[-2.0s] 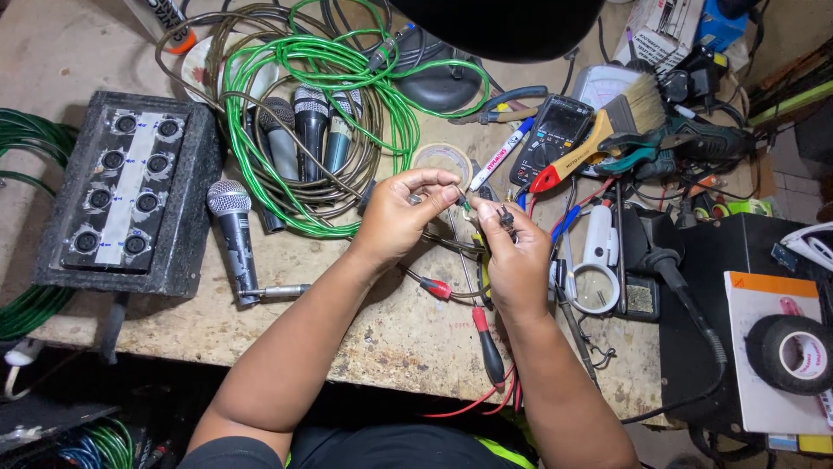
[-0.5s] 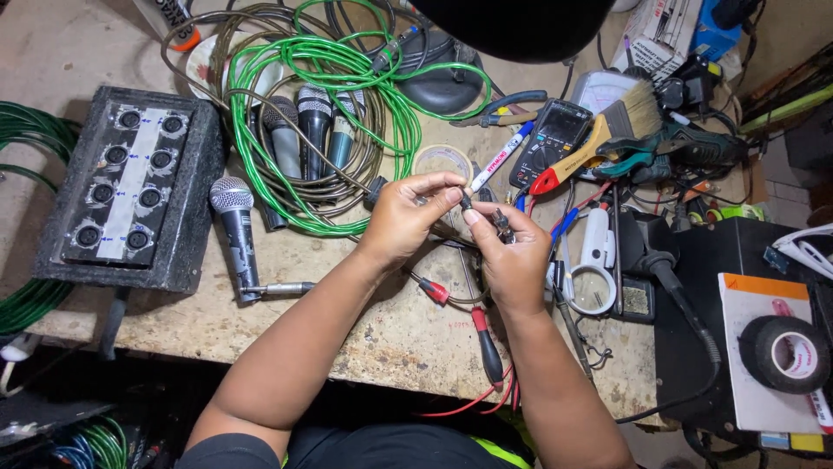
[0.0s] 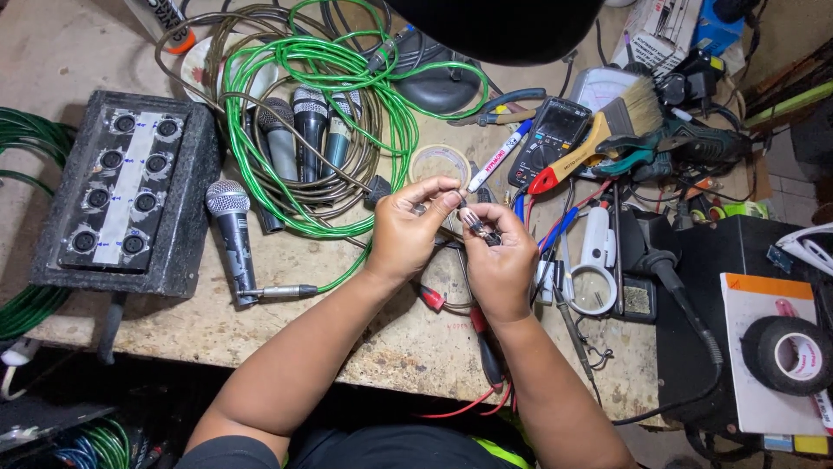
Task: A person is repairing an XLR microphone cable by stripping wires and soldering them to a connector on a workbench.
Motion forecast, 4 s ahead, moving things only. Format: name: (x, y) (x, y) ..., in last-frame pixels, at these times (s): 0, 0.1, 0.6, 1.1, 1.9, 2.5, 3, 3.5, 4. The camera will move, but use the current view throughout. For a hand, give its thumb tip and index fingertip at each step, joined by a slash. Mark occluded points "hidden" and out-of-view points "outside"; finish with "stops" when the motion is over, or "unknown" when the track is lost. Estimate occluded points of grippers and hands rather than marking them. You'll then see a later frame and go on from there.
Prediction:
soldering iron: (673, 281) (673, 281) (673, 281) (673, 281) (673, 281) (673, 281) (676, 292) (668, 367) (497, 294)
XLR connector pin insert: (462, 203) (461, 204) (456, 200) (404, 217) (336, 249) (372, 293) (387, 319) (384, 321) (419, 347)
brown microphone cable with black boot: (471, 224) (471, 223) (463, 234) (445, 268) (393, 246) (390, 248) (423, 279) (429, 291) (454, 304)
small black strain-relief clamp: (489, 237) (488, 236) (492, 217) (523, 193) (441, 355) (437, 327) stops
metal connector shell with green ring: hidden hidden hidden hidden hidden hidden (353, 332) (351, 333) (378, 356)
left hand: (460, 191)/(457, 175) (458, 190)/(455, 175) (450, 187)/(454, 180) (396, 204)/(407, 194) (315, 245)/(321, 244) (374, 298)/(359, 289) (396, 326)/(383, 318) (386, 330)/(384, 317) (419, 366)/(417, 332)
right hand: (466, 217)/(468, 210) (464, 219)/(469, 211) (461, 219)/(464, 215) (497, 206)/(505, 182) (450, 346)/(447, 320) (551, 340)/(583, 314) (685, 321)/(692, 298) (661, 398)/(672, 407) (464, 361)/(489, 355)

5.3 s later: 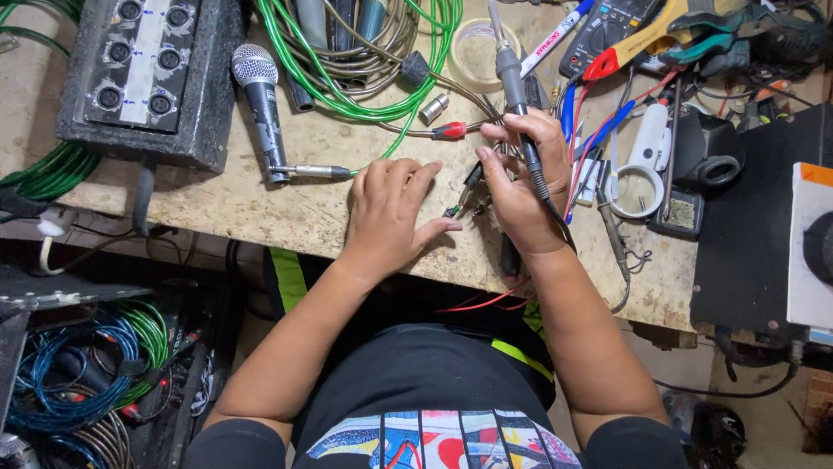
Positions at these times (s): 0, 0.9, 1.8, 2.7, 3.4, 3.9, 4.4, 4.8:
soldering iron: (519, 115) (586, 231) (527, 272) (529, 274) (537, 274) (543, 274) (740, 268) (732, 197)
brown microphone cable with black boot: (474, 176) (470, 160) (468, 158) (470, 163) (465, 161) (471, 163) (472, 165) (485, 175)
left hand: (455, 225)/(437, 165) (455, 231)/(464, 185) (452, 228)/(465, 185) (450, 228)/(467, 191) (451, 227)/(466, 187) (450, 226)/(467, 188) (458, 226)/(466, 189) (453, 226)/(454, 175)
right hand: (483, 144)/(508, 120) (593, 258)/(616, 235) (539, 295)/(549, 278) (540, 295)/(551, 277) (552, 299)/(562, 284) (563, 303)/(573, 288) (740, 269)/(758, 264) (695, 214)/(719, 188)

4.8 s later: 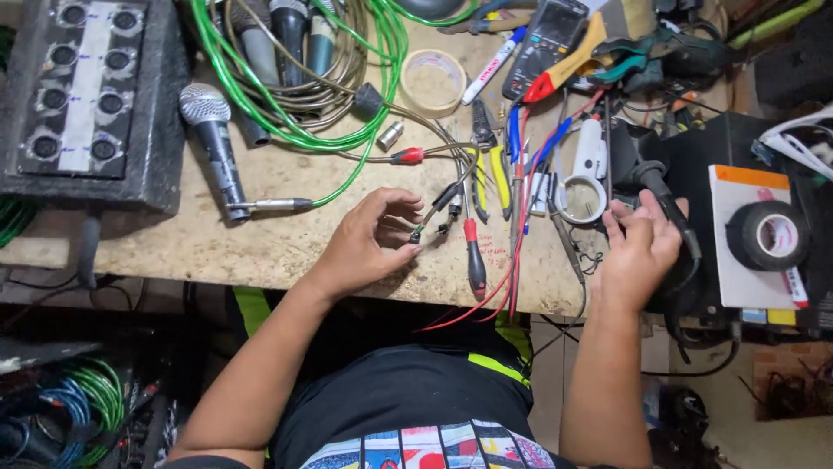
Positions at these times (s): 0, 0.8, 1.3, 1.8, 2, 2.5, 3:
XLR connector pin insert: (415, 237) (411, 234) (416, 197) (442, 74) (445, 78) (442, 87) (439, 93)
brown microphone cable with black boot: (445, 197) (439, 220) (451, 196) (460, 142) (453, 137) (457, 142) (456, 144)
left hand: (419, 248)/(416, 199) (411, 242)/(398, 188) (417, 210)/(411, 184) (435, 72)/(445, 59) (439, 73)/(447, 56) (430, 82)/(431, 76) (430, 82)/(438, 88)
right hand: (635, 217)/(652, 191) (431, 232)/(426, 222) (434, 212)/(439, 207) (454, 104)/(456, 98) stops

